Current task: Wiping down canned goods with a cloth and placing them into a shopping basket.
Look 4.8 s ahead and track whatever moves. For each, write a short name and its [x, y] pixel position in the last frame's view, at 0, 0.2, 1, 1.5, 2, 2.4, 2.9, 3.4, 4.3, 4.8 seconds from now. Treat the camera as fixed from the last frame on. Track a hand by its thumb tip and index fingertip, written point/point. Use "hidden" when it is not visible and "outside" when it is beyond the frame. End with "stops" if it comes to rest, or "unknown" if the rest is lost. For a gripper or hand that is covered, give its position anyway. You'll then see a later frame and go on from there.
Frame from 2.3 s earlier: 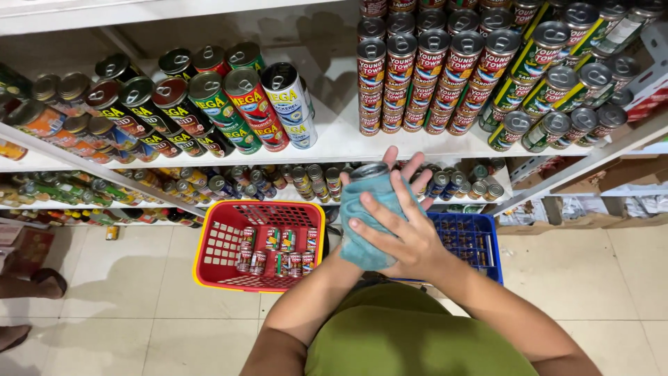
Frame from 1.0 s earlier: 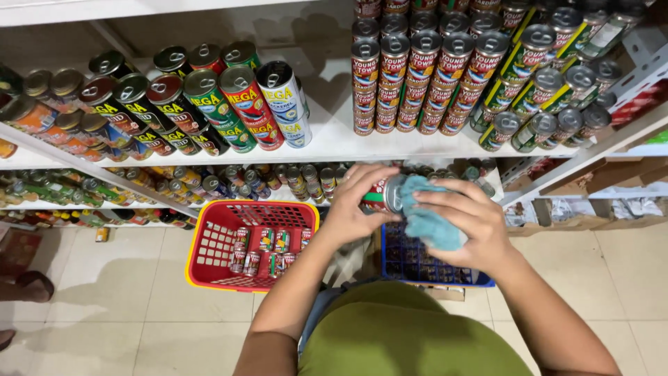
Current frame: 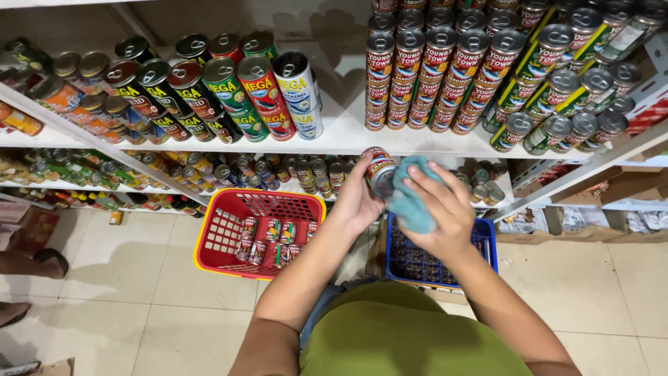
teal cloth: [412, 195] [390, 205] [425, 190] [441, 200] [438, 204] [430, 202] [353, 207] [294, 231] [287, 235] [315, 226]
red Young's Town sardine can: [380, 172] [378, 166] [382, 39] [386, 19] [389, 17] [390, 10] hidden hidden hidden hidden
red Young's Town sardine can: [249, 228] [249, 228] [249, 228] [249, 228] [249, 228] [249, 228] [249, 228] [249, 228] [255, 219] [221, 200]
left hand: [372, 151]/[386, 164] [374, 155]/[383, 163] [401, 36]/[370, 14] [395, 13]/outside [396, 10]/[382, 2] [391, 25]/[365, 5] [331, 188]/[331, 181] [261, 240]/[261, 240] [254, 228]/[256, 213] [194, 183]/[209, 174]
right hand: [392, 213]/[404, 183] [375, 222]/[381, 193] [412, 203]/[419, 180] [431, 210]/[436, 187] [427, 214]/[433, 191] [420, 213]/[424, 190] [350, 219]/[346, 196] [292, 239]/[287, 221] [284, 242]/[283, 225] [313, 216]/[316, 213]

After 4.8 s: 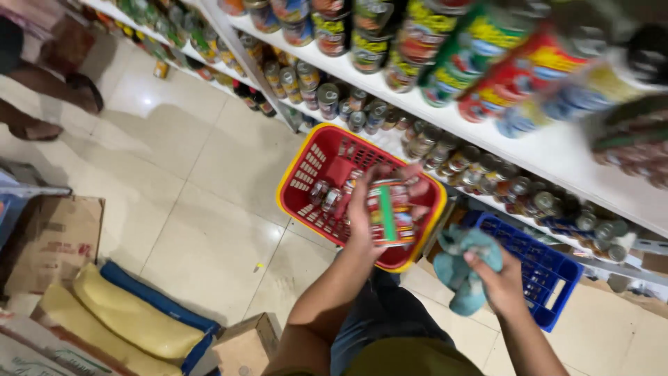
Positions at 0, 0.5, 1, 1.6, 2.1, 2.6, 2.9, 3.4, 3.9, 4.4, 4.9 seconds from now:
teal cloth: [464, 267] outside [610, 338] outside outside outside outside outside outside outside outside
red Young's Town sardine can: [389, 213] [548, 246] [547, 252] [546, 260] [562, 273] [580, 280] [595, 286] [567, 268] [577, 318] [613, 353] [601, 271]
left hand: [368, 182]/[388, 173] [560, 237]/[573, 226] [564, 258]/[593, 243] [537, 239]/[553, 224] [569, 274]/[567, 257] outside [575, 265]/outside [555, 269]/[612, 247] outside/[619, 319] outside [656, 285]/[606, 224]
right hand: [470, 256]/[469, 249] outside [556, 359]/[594, 321] outside outside outside outside outside/[636, 365] outside outside outside

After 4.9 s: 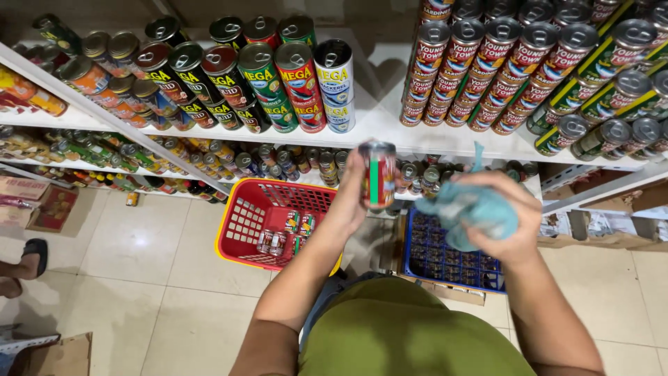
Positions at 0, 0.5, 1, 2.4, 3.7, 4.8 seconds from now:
teal cloth: [472, 211] [388, 189] [393, 190] [474, 162] [487, 181] [403, 223]
red Young's Town sardine can: [378, 175] [374, 166] [371, 156] [502, 32] hidden hidden
left hand: [366, 157]/[369, 147] [373, 150]/[397, 162] [375, 148]/[377, 157] [487, 51]/[494, 42] outside [280, 240]/[273, 236]
right hand: [458, 227]/[461, 197] [377, 200]/[394, 171] [375, 214]/[378, 183] [496, 143]/[497, 134] [502, 152]/[506, 155] [401, 203]/[406, 198]

